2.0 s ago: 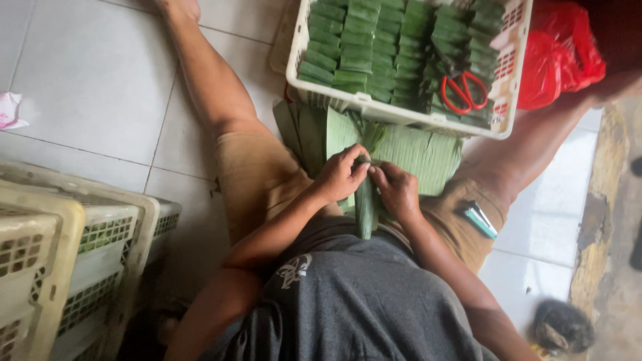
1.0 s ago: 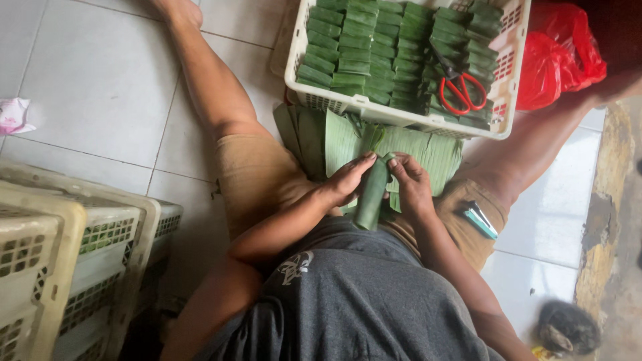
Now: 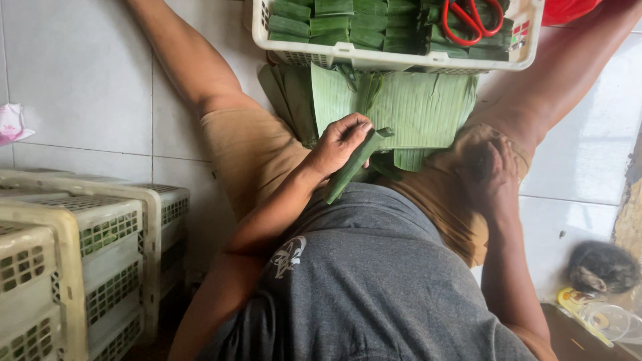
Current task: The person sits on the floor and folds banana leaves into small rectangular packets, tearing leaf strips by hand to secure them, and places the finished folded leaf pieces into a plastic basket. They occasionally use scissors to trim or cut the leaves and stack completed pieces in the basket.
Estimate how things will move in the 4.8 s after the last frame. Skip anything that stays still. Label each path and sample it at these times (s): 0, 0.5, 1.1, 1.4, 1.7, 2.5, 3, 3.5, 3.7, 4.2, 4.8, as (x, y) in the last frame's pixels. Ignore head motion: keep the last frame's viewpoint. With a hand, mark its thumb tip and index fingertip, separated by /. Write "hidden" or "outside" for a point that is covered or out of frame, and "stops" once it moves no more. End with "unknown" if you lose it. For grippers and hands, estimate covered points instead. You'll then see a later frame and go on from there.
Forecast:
rolled banana leaf packet: (356, 164) (359, 175) (345, 183) (344, 175) (350, 171) (377, 164) (367, 181) (364, 180) (365, 183) (365, 184) (351, 179)
teal and black stapler: (485, 165) (401, 154) (377, 159) (373, 155) (393, 140) (406, 155) (394, 152) (380, 163) (382, 166) (374, 160) (365, 167)
left hand: (367, 127)/(373, 133) (376, 140)/(382, 144) (374, 153)/(369, 149) (363, 140)/(365, 143) (361, 132)/(372, 134) (376, 165)/(377, 139) (360, 156)/(367, 149) (361, 159)/(351, 146) (365, 167)/(357, 150) (367, 157)/(364, 157) (355, 149)/(356, 155)
right hand: (462, 170)/(489, 146) (388, 172)/(401, 142) (370, 177)/(384, 154) (370, 163)/(378, 144) (383, 142)/(389, 117) (395, 149)/(399, 124) (383, 147)/(384, 146) (372, 162)/(374, 156) (376, 163)/(375, 160) (373, 159)/(376, 153) (367, 173)/(370, 152)

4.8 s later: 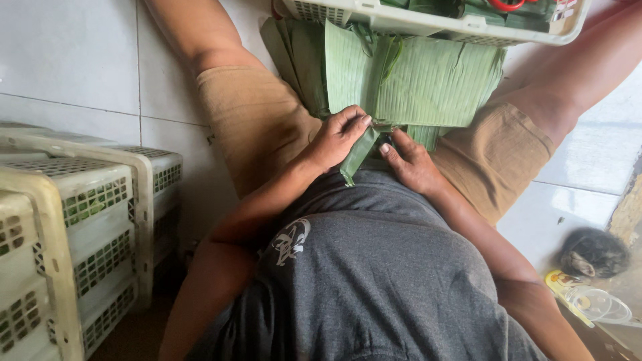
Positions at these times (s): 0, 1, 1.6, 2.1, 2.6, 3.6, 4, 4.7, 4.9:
rolled banana leaf packet: (360, 152) (356, 159) (364, 123) (360, 122) hidden hidden hidden hidden hidden
teal and black stapler: (389, 142) (380, 149) (394, 141) (397, 143) (407, 121) (410, 130) hidden hidden hidden
pale green banana leaf sheet: (351, 68) (351, 68) (351, 68) (351, 68) (351, 68) (366, 97) (405, 130) (391, 130) (389, 132)
left hand: (368, 119)/(368, 126) (374, 135)/(367, 134) (364, 94)/(374, 88) (354, 98)/(366, 84) unknown
right hand: (379, 147)/(383, 124) (368, 157)/(383, 142) (373, 146)/(384, 133) (378, 140)/(382, 133) (389, 116)/(392, 115) (396, 115)/(387, 116) (395, 116)/(385, 109) (386, 127)/(380, 120) (387, 127)/(381, 122)

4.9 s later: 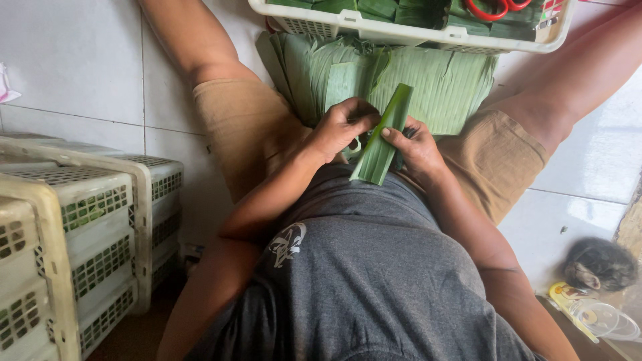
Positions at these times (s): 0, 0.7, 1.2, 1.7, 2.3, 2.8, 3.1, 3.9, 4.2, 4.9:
pale green banana leaf sheet: (382, 135) (380, 112) (362, 103) (363, 105) (371, 107) (376, 124) (373, 120) (377, 119) (377, 126) (381, 141)
small folded leaf packet: hidden hidden hidden hidden outside (378, 128) (378, 119) (375, 132) (380, 125) (381, 143)
red-handled scissors: (496, 6) (496, 6) outside outside outside (512, 10) stops
left hand: (376, 118)/(378, 115) (378, 99)/(372, 110) (361, 97)/(367, 102) (364, 99)/(373, 103) (369, 94)/(366, 108) (373, 105)/(372, 115) (369, 108)/(372, 107) (375, 120)/(378, 123) (361, 117)/(375, 112) (374, 123)/(368, 120)
right hand: (386, 132)/(381, 127) (390, 126)/(389, 123) outside (473, 6)/(461, 3) (473, 16)/outside (384, 133)/(387, 114) (401, 134)/(405, 120) (376, 151)/(377, 140) (382, 141)/(386, 121) (393, 143)/(391, 130)

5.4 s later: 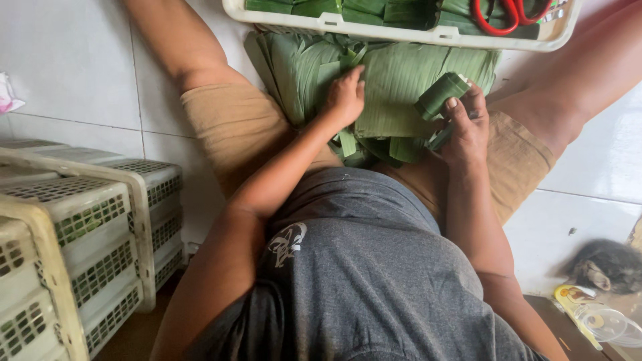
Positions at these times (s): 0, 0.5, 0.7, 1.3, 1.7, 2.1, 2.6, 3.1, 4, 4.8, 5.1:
teal and black stapler: (438, 137) (436, 137) (431, 133) (421, 121) (420, 126) (419, 131) (383, 134) (392, 137) (406, 119) (394, 131) (396, 130)
pale green banana leaf sheet: (441, 96) (431, 97) (425, 99) (392, 110) hidden hidden hidden hidden hidden hidden hidden
small folded leaf packet: (441, 96) (431, 97) (425, 99) (392, 110) hidden hidden hidden hidden hidden hidden hidden
yellow-green banana leaf sheet: (406, 88) (406, 91) (405, 92) (378, 116) (380, 135) (366, 131) (340, 127) (342, 132) (342, 148) (335, 165) (338, 164)
left hand: (366, 80)/(368, 60) (370, 67)/(367, 58) (372, 75)/(367, 74) (351, 97)/(363, 93) (384, 130)/(386, 102) (375, 130)/(378, 111) (371, 125)/(357, 80) (362, 122)/(360, 97) (363, 130)/(362, 97) (345, 117)/(361, 114) (348, 114)/(358, 108)
right hand: (449, 100)/(458, 83) (439, 102)/(445, 83) (432, 101)/(438, 83) (403, 112)/(413, 100) (386, 128)/(388, 110) (401, 124)/(399, 110) (358, 136)/(372, 105) (373, 130)/(378, 110) (381, 109)/(377, 106) (371, 124)/(372, 111) (371, 127)/(371, 121)

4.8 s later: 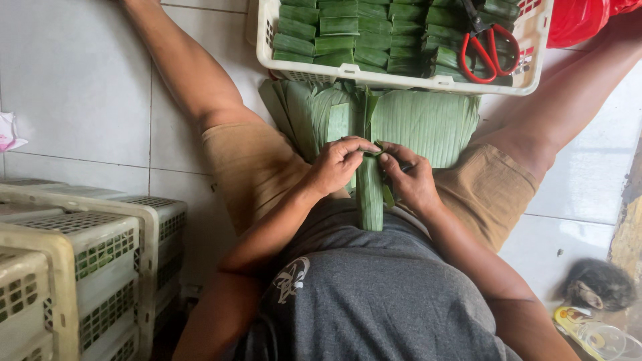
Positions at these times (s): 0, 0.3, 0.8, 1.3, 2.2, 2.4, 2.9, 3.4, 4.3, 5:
teal and black stapler: (403, 164) (406, 163) (404, 168) (418, 161) (378, 188) (374, 185) (403, 173) (404, 191) (412, 192) (405, 197)
yellow-green banana leaf sheet: (370, 189) (373, 187) (372, 194) (369, 185) (351, 199) (347, 200) (352, 197) (375, 155) (376, 204) (374, 206)
left hand: (359, 152)/(374, 149) (361, 150)/(370, 145) (372, 161)/(368, 156) (370, 143)/(385, 153) (374, 176)/(364, 175) (372, 176)/(364, 175) (367, 160)/(377, 164) (380, 168)/(374, 141) (374, 182)/(380, 179) (378, 193)/(369, 180)
right hand: (383, 158)/(382, 148) (384, 161)/(382, 156) (384, 162)/(385, 155) (398, 150)/(398, 152) (369, 200)/(382, 178) (367, 195)/(381, 180) (388, 175)/(395, 148) (400, 192)/(399, 171) (389, 182)/(388, 175) (384, 189)/(384, 181)

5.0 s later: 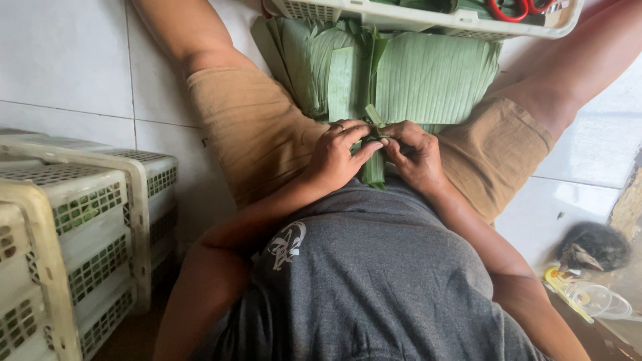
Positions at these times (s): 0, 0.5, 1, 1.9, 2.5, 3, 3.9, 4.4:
teal and black stapler: (406, 149) (417, 134) (388, 144) (375, 149) (403, 134) (400, 131) (407, 130) (420, 129)
yellow-green banana leaf sheet: (373, 158) (379, 153) (360, 151) (352, 161) (322, 128) hidden hidden hidden
left hand: (377, 145)/(369, 131) (379, 119)/(385, 123) (365, 119)/(369, 125) (368, 133)/(365, 133) (313, 104)/(329, 98) unknown
right hand: (384, 140)/(384, 132) (395, 124)/(396, 126) (380, 146)/(380, 118) (366, 155)/(383, 141) (388, 136)/(402, 118) (386, 135)/(397, 118) (393, 129)/(397, 115) (399, 121)/(405, 115)

